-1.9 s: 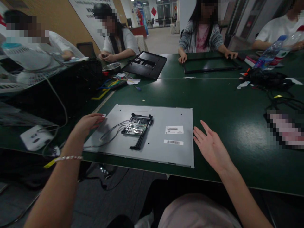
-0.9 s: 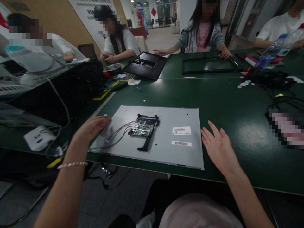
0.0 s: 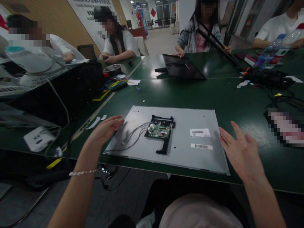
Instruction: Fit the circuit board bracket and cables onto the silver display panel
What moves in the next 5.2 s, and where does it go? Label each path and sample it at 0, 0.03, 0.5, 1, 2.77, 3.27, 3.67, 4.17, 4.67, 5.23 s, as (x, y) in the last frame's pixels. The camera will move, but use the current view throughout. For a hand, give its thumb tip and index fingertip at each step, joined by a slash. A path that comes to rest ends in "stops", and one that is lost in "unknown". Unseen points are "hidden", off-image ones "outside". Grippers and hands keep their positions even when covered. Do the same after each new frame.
silver display panel: (170, 137) (171, 137) (180, 138) (188, 139) (199, 141) stops
black circuit board bracket with cables: (161, 130) (161, 130) (161, 130) (161, 130) (161, 130) (170, 137) (177, 137) (182, 137) stops
left hand: (120, 121)/(122, 118) (120, 122)/(122, 118) (128, 122)/(129, 118) (133, 124)/(135, 120) (148, 133)/(146, 122) (166, 144)/(173, 130) (172, 146)/(178, 132) (176, 146)/(181, 132) (176, 146)/(181, 132) (176, 145)/(179, 128)
right hand: (245, 132)/(231, 123) (245, 132)/(232, 123) (254, 136)/(244, 125) (249, 138)/(246, 128) (210, 144)/(213, 131) (189, 146)/(188, 138) (196, 147)/(194, 139) (200, 146)/(197, 139) (200, 146)/(199, 138) (200, 144)/(200, 139)

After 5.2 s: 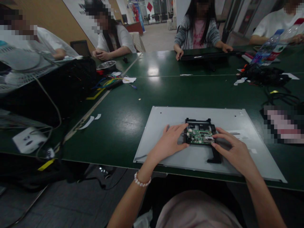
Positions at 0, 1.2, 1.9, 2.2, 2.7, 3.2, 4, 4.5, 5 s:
short white tape piece: (98, 117) (91, 117) (127, 104) (187, 108) (198, 118) (197, 117) (191, 119) stops
long white tape strip: (88, 123) (88, 123) (88, 123) (88, 123) (88, 123) (88, 123) (85, 121) (83, 120) (99, 117)
left hand: (187, 145)/(189, 126) (90, 119)/(91, 115) (131, 108)/(134, 109) (182, 113)/(184, 114) (198, 117)/(197, 121) (198, 120)/(200, 120) (96, 115)/(99, 110) (86, 118)/(87, 120) (94, 115)/(91, 116)
right hand: (214, 143)/(213, 138) (210, 140)/(207, 135) (212, 139)/(209, 130) (217, 140)/(214, 129) (224, 141)/(221, 129) (224, 142)/(221, 130) (220, 140)/(217, 130) (215, 141)/(213, 132) (217, 142)/(214, 131)

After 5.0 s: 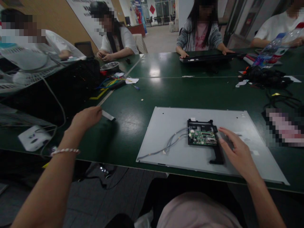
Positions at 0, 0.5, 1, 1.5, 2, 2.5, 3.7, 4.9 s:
silver display panel: (206, 141) (206, 141) (206, 141) (206, 141) (206, 141) (206, 141) (208, 142) (188, 137)
long white tape strip: (108, 115) (168, 131) (179, 141) (181, 141) (181, 137) (180, 135) (169, 128) (169, 128)
left hand: (103, 113)/(101, 115) (160, 124)/(158, 129) (171, 133)/(170, 139) (174, 141)/(179, 139) (177, 144)/(181, 136) (178, 141)/(178, 134) (162, 146)/(157, 136) (155, 138)/(144, 130)
right hand: (221, 140)/(219, 130) (214, 145)/(209, 131) (188, 158)/(179, 148) (184, 161)/(178, 151) (185, 160)/(178, 149) (185, 162)/(179, 149) (276, 141)/(273, 131) (252, 135)/(248, 125)

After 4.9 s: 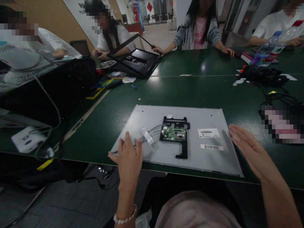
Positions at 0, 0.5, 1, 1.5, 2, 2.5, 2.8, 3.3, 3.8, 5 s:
silver display panel: (178, 137) (170, 134) (164, 133) (164, 133) (158, 132) (155, 132) stops
black circuit board bracket with cables: (174, 132) (174, 132) (174, 132) (174, 132) (174, 132) (174, 132) (161, 127) (122, 119) (139, 122) (145, 128)
short white tape piece: (169, 117) (169, 117) (169, 117) (169, 117) (169, 117) (169, 117) (169, 117) hidden hidden (140, 107)
long white tape strip: (148, 136) (148, 136) (148, 136) (148, 136) (148, 136) (148, 136) (148, 136) (104, 132) (94, 131) (94, 131)
left hand: (139, 141)/(129, 133) (134, 139)/(123, 133) (129, 137)/(120, 132) (158, 150)/(158, 145) (150, 148)/(149, 142) (154, 144)/(153, 137) (167, 137)/(164, 127) (126, 125)/(123, 120) (143, 132)/(142, 125) (136, 109)/(134, 108)
right hand: (234, 137)/(232, 127) (223, 137)/(222, 123) (208, 141)/(209, 123) (208, 141)/(208, 124) (200, 143)/(199, 126) (193, 147)/(191, 130) (193, 148)/(191, 131) (193, 148)/(191, 133) (192, 149)/(189, 134) (191, 148)/(188, 135)

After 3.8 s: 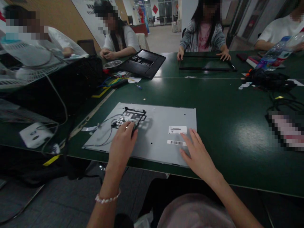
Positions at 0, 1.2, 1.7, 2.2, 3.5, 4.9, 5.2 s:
silver display panel: (148, 132) (148, 132) (148, 132) (148, 132) (152, 135) (163, 137) (166, 137)
black circuit board bracket with cables: (130, 121) (137, 127) stops
short white tape piece: hidden (131, 107) (109, 110) (81, 114) stops
left hand: (136, 130)/(136, 124) (132, 108)/(131, 107) unknown
right hand: (183, 150)/(181, 135) (182, 149)/(180, 135) (182, 149)/(181, 136) (187, 145)/(187, 130) (216, 135)/(212, 122) (231, 139)/(228, 126) (233, 139)/(232, 126)

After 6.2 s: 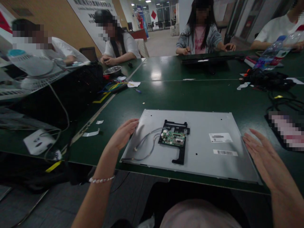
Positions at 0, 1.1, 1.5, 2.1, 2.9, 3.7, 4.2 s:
silver display panel: (190, 142) (194, 142) (196, 142) stops
black circuit board bracket with cables: (174, 136) (174, 136) (174, 136) (174, 136) (183, 137) (191, 141) (187, 141)
left hand: (139, 124)/(139, 121) (143, 125)/(144, 122) (145, 127)/(146, 124) (152, 129)/(150, 120) (170, 146)/(177, 130) (181, 151)/(185, 135) (134, 124)/(132, 119)
right hand: (253, 143)/(252, 132) (253, 142)/(256, 131) (250, 143)/(257, 132) (245, 144)/(253, 132) (194, 152)/(194, 132) (206, 152)/(206, 135) (203, 153)/(202, 137)

